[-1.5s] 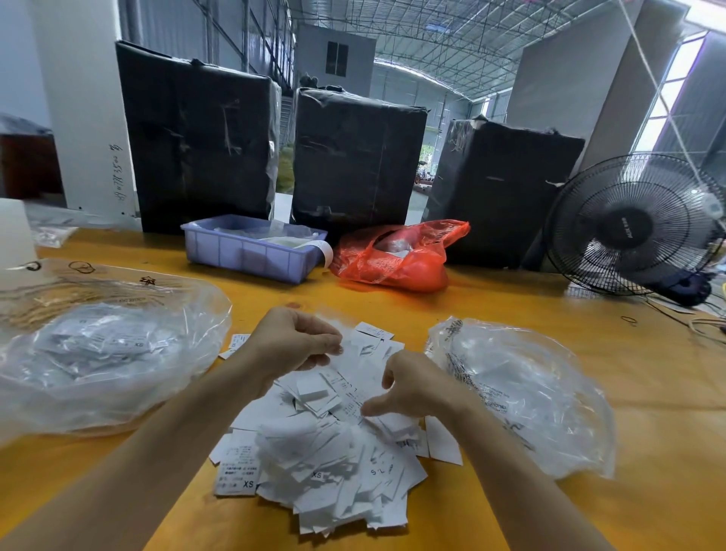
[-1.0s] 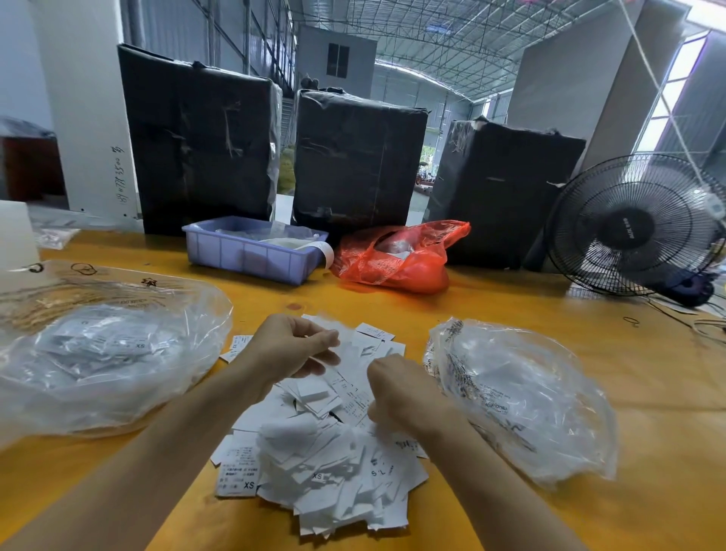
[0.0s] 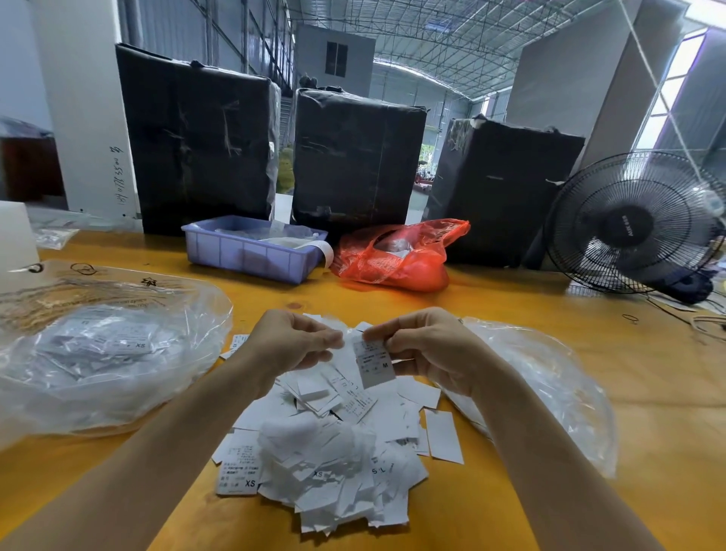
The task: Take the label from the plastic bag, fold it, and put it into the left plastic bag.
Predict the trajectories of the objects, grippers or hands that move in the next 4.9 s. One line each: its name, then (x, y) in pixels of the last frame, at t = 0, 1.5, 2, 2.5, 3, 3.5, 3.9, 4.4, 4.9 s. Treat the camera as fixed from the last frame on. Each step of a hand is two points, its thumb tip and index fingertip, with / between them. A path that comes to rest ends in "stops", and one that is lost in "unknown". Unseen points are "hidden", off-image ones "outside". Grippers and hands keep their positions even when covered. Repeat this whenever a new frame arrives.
white printed label: (373, 361) (346, 376) (391, 303) (385, 319) (380, 334) (367, 346) (383, 318) (381, 314) (371, 332)
small clear plastic sleeve: (335, 329) (337, 312) (353, 331) (352, 334) (349, 337) (349, 341) (347, 331) stops
left hand: (342, 334)/(340, 339) (340, 305)/(339, 305) (364, 336)/(352, 323) (361, 335)/(352, 325) (355, 333)/(350, 325) (357, 331)/(353, 329) (353, 330)/(343, 321) (358, 327)/(353, 322) (352, 326)/(348, 322)
right hand: (383, 348)/(366, 344) (338, 367)/(341, 374) (374, 301)/(379, 296) (373, 308)/(382, 310) (363, 329)/(372, 328) (349, 355)/(362, 337) (375, 315)/(387, 311) (372, 310)/(387, 305) (361, 329)/(376, 327)

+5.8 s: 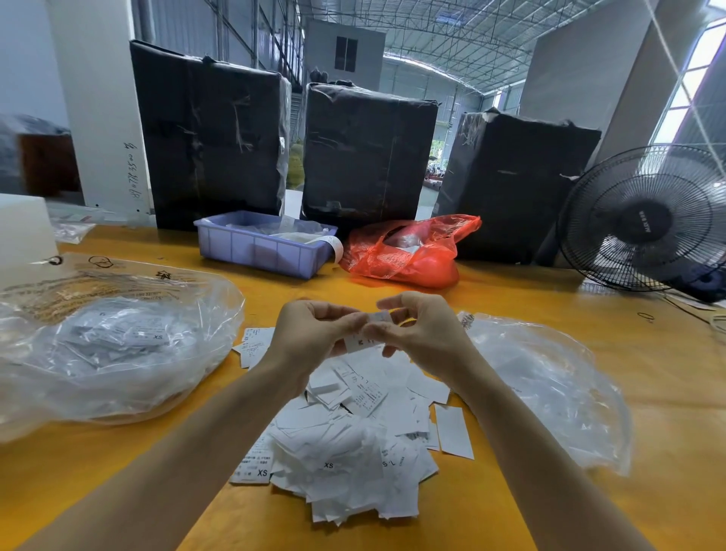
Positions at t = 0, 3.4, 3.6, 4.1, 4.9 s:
small clear plastic sleeve: hidden hidden (475, 308) (367, 351) (361, 329)

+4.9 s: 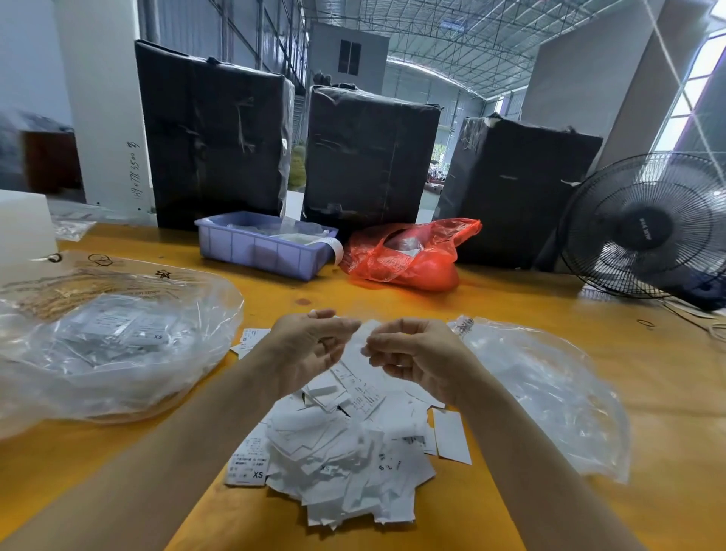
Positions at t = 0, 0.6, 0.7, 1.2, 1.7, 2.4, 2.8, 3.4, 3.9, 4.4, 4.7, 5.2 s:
white printed label: hidden hidden hidden hidden hidden (321, 384) (352, 336) (371, 319) (381, 324) (383, 325) (382, 326) (378, 335)
small clear plastic sleeve: (360, 332) (358, 334) (355, 334) (363, 329) (353, 340) (317, 323) (322, 326) (342, 334) (352, 343) stops
left hand: (362, 323)/(348, 314) (361, 327)/(358, 331) (363, 336)/(360, 340) (356, 333)/(354, 335) (353, 341)/(349, 343) (322, 322)/(311, 320) (332, 320)/(328, 326) (355, 339)/(353, 337) (362, 351)/(362, 346) (358, 350)/(358, 346) (360, 351)/(358, 346) (365, 352)/(361, 349)
right hand: (366, 343)/(370, 341) (355, 336)/(352, 338) (357, 332)/(354, 332) (379, 324)/(377, 330) (349, 334)/(352, 336) (324, 364)/(321, 383) (360, 338)/(355, 334) (364, 330)/(363, 323) (374, 316)/(374, 321) (374, 318)/(375, 326) (373, 319)/(376, 328) (369, 329)/(369, 334)

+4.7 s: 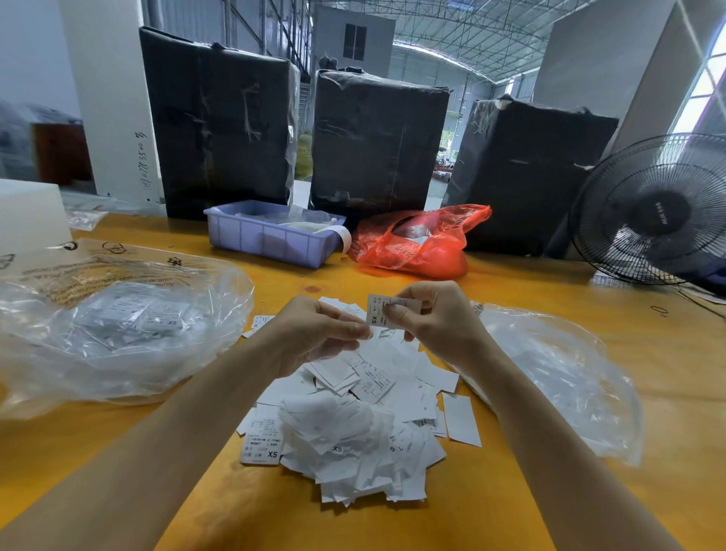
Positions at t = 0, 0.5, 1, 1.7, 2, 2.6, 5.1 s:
white printed label: (392, 311) (388, 320) (388, 338) (384, 351) (365, 334) (350, 325) hidden
small clear plastic sleeve: (362, 328) (364, 330) (369, 338) (375, 352) (365, 334) (352, 323) hidden
left hand: (370, 336)/(368, 331) (375, 336)/(371, 334) (378, 312)/(378, 337) (387, 344)/(384, 354) (372, 303)/(377, 325) (358, 281)/(372, 297) unknown
right hand: (383, 305)/(386, 313) (379, 314)/(379, 319) (379, 362)/(376, 319) (377, 371)/(378, 319) (380, 317)/(376, 317) (366, 309)/(365, 304) unknown

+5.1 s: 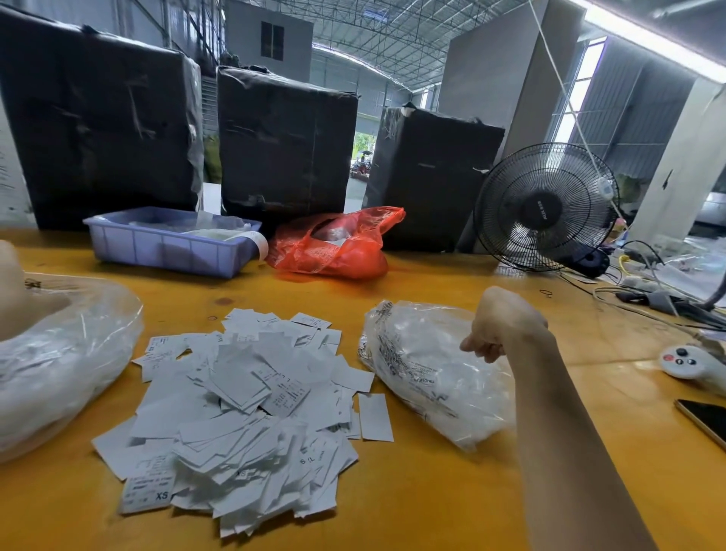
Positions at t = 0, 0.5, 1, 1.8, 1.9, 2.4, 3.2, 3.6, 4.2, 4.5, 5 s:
small clear plastic sleeve: hidden (314, 325) (287, 326) (283, 331) (278, 326) (265, 312) (273, 323) (267, 348) (246, 321) (245, 310) (259, 334)

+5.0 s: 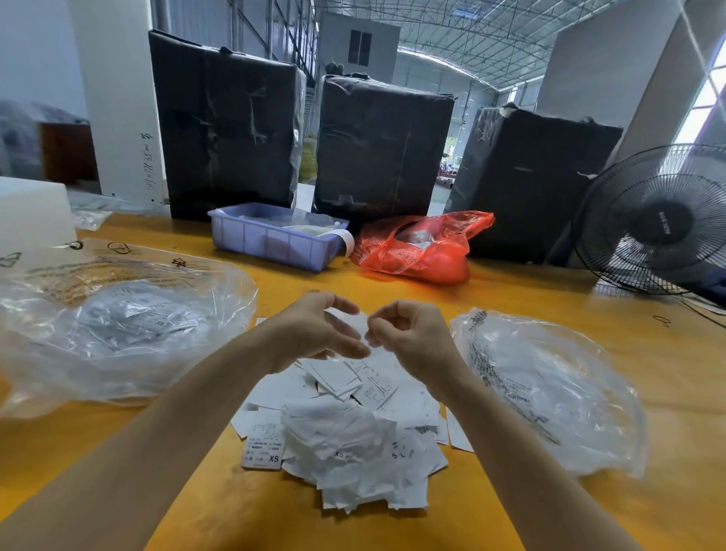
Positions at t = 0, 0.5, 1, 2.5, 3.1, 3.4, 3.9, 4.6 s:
white printed label: hidden hidden hidden (364, 338) (384, 320) (396, 315) (400, 342) (402, 337)
small clear plastic sleeve: (358, 327) (326, 301) (328, 300) (327, 331) (346, 334) (351, 334) (354, 335) (359, 344)
left hand: (370, 351)/(365, 317) (339, 298)/(319, 304) (342, 317)/(324, 310) (323, 321)/(316, 327) (355, 339)/(346, 338) (361, 343)/(344, 336) (368, 353)/(366, 343) (370, 359)/(376, 348)
right hand: (371, 322)/(366, 325) (319, 374)/(339, 368) (347, 358)/(353, 359) (362, 356)/(361, 352) (370, 325)/(373, 334) (380, 316)/(387, 302) (382, 318)/(379, 324) (385, 311)/(384, 317)

